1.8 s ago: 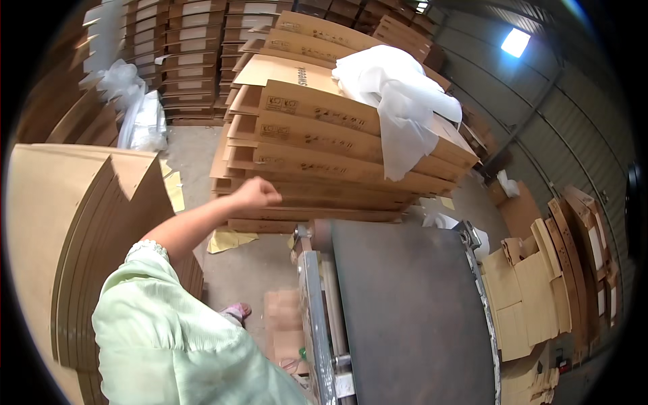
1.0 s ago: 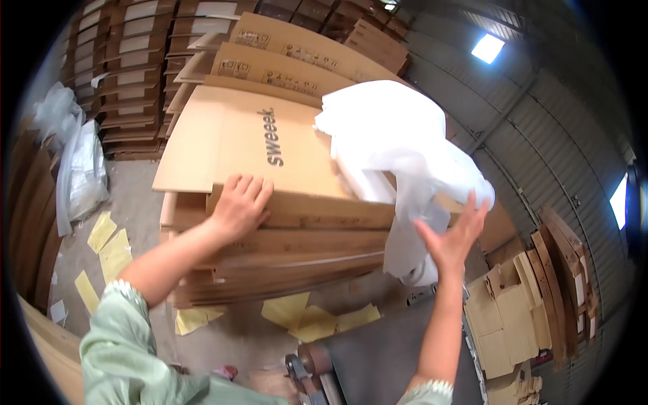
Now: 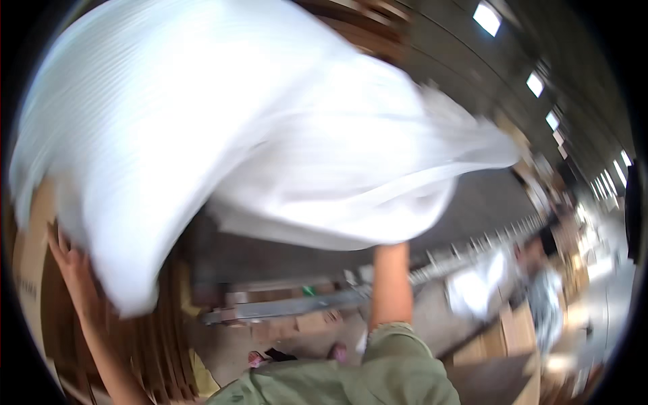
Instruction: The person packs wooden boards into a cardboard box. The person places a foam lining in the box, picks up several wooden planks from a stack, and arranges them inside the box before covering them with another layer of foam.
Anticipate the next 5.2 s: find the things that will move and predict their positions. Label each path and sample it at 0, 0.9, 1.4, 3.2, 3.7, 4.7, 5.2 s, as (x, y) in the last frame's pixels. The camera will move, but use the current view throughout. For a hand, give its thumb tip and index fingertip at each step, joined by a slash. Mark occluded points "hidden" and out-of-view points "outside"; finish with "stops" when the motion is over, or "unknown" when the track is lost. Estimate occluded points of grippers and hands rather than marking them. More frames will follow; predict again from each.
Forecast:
bundle of white foam sheets: (263, 142) (511, 264) (543, 313) hidden hidden (549, 378) (549, 378)
long foam-lined cardboard box: (35, 273) hidden hidden (46, 230) (75, 206) (376, 218) (386, 224)
left hand: (82, 239)/(60, 223) (474, 300)/(482, 297) (383, 285)/(381, 282) (64, 244)/(58, 241) unknown
right hand: (392, 176)/(377, 153) (518, 299)/(520, 299) (548, 333)/(553, 328) (135, 282)/(131, 277) (105, 221)/(91, 236) (451, 287)/(449, 286) (474, 250)/(477, 254)

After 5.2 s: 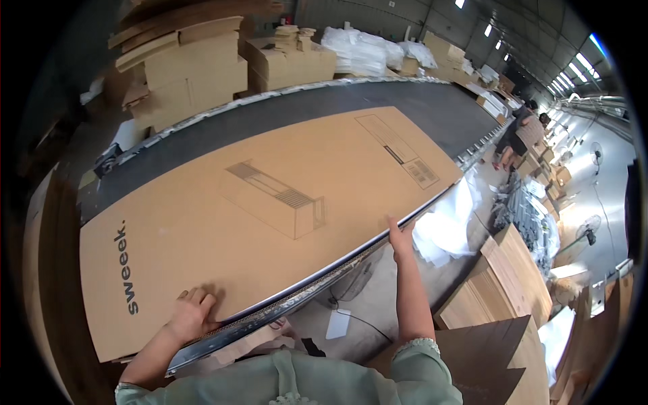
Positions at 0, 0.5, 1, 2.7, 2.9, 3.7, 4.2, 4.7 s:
long foam-lined cardboard box: (268, 218) (270, 214) (273, 218) (393, 153) stops
narrow wooden plank with two round holes: (508, 275) (508, 275) (508, 275) (508, 275) (508, 275) (503, 266) (505, 271) (496, 226)
left hand: (214, 326)/(207, 307) (182, 307)/(180, 301) (115, 127)/(111, 110) (397, 213)/(399, 203) (452, 230)/(453, 227) (462, 256)/(457, 258) (484, 269)/(480, 272) (490, 210)/(487, 212)
right hand: (392, 215)/(404, 214) (389, 228)/(404, 228) (390, 231)/(400, 225) (435, 306)/(435, 309) (452, 295)/(454, 298) (478, 269)/(484, 265) (483, 289)/(484, 292) (515, 271)/(510, 271)

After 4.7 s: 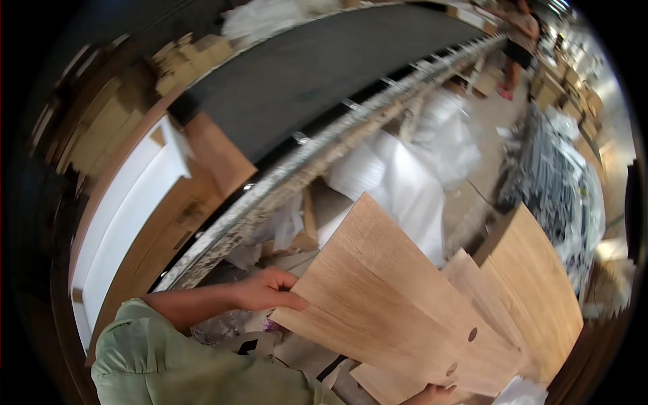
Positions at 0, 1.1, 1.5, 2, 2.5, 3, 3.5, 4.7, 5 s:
narrow wooden plank with two round holes: (400, 309) (95, 267) (142, 231) (155, 213) stops
wide wooden board: hidden hidden hidden hidden hidden hidden hidden outside (118, 309)
left hand: (303, 309)/(309, 303) (93, 269)/(91, 269) (157, 244)/(152, 220) (170, 191)/(181, 180) unknown
right hand: (466, 377)/(468, 363) (104, 272)/(109, 277) (122, 267)/(126, 262) unknown

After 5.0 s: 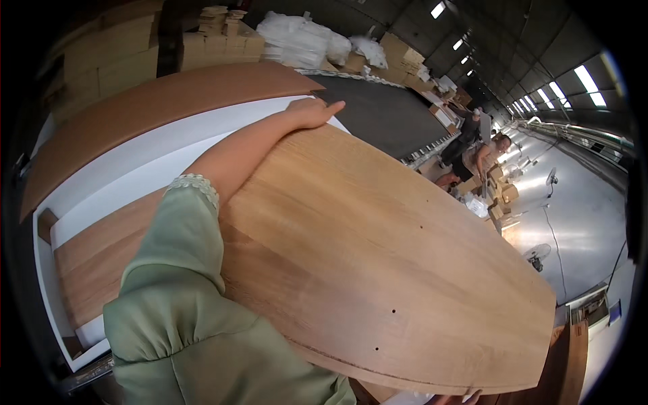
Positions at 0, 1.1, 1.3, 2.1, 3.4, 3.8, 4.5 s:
wide wooden board: (375, 258) (167, 201) (171, 197) (166, 208) (262, 177) (331, 158) (331, 158)
left hand: (343, 105)/(321, 119) (41, 172)/(38, 191) (45, 172)/(43, 186) (69, 181)/(73, 176) (190, 252)/(202, 242) (296, 178)/(292, 179) (356, 271)/(351, 269)
right hand: (475, 389)/(474, 373) (256, 216)/(251, 207) (252, 209)/(247, 203) (293, 209)/(288, 210) (295, 307)/(294, 303) (361, 320)/(360, 320) (433, 391)/(434, 392)

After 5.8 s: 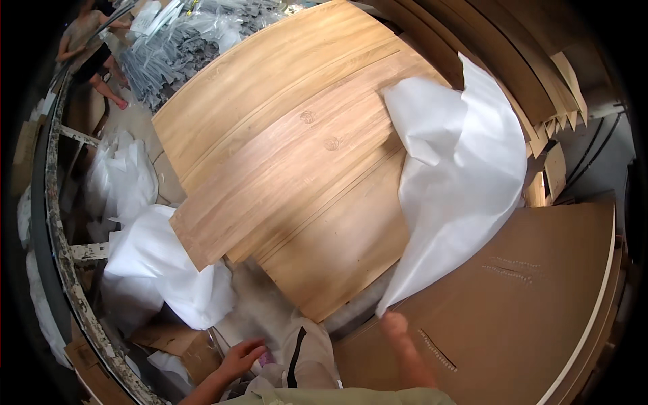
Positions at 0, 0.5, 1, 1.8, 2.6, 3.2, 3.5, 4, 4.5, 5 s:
long foam-lined cardboard box: (91, 375) (91, 375) (91, 375) (91, 375) (91, 375) outside outside stops
single translucent foam sheet: (440, 238) (325, 356) outside hidden hidden outside outside outside outside outside
left hand: (262, 352)/(259, 340) (221, 397)/(222, 390) outside unknown
right hand: (383, 315)/(384, 320) outside (221, 367)/(224, 349) unknown

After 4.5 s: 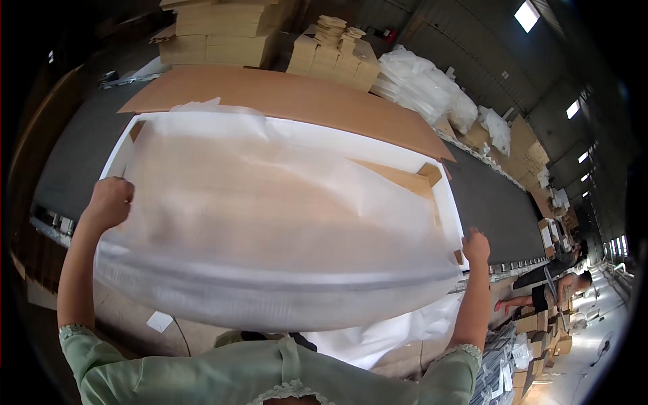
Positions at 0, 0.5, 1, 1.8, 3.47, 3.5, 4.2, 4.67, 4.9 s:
single translucent foam sheet: (278, 223) (276, 207) (276, 209) (287, 203) (401, 304) stops
left hand: (124, 208)/(124, 207) (282, 264)/(299, 238) (289, 258)/(304, 228) (270, 224)/(277, 195) (343, 226)/(341, 219) (359, 248)/(357, 241) (345, 403)/(345, 401) (304, 382)/(304, 377) (311, 368)/(313, 361)
right hand: (464, 239)/(469, 230) (401, 192)/(399, 184) (395, 202)/(396, 196) (410, 186)/(424, 169) outside outside outside outside outside

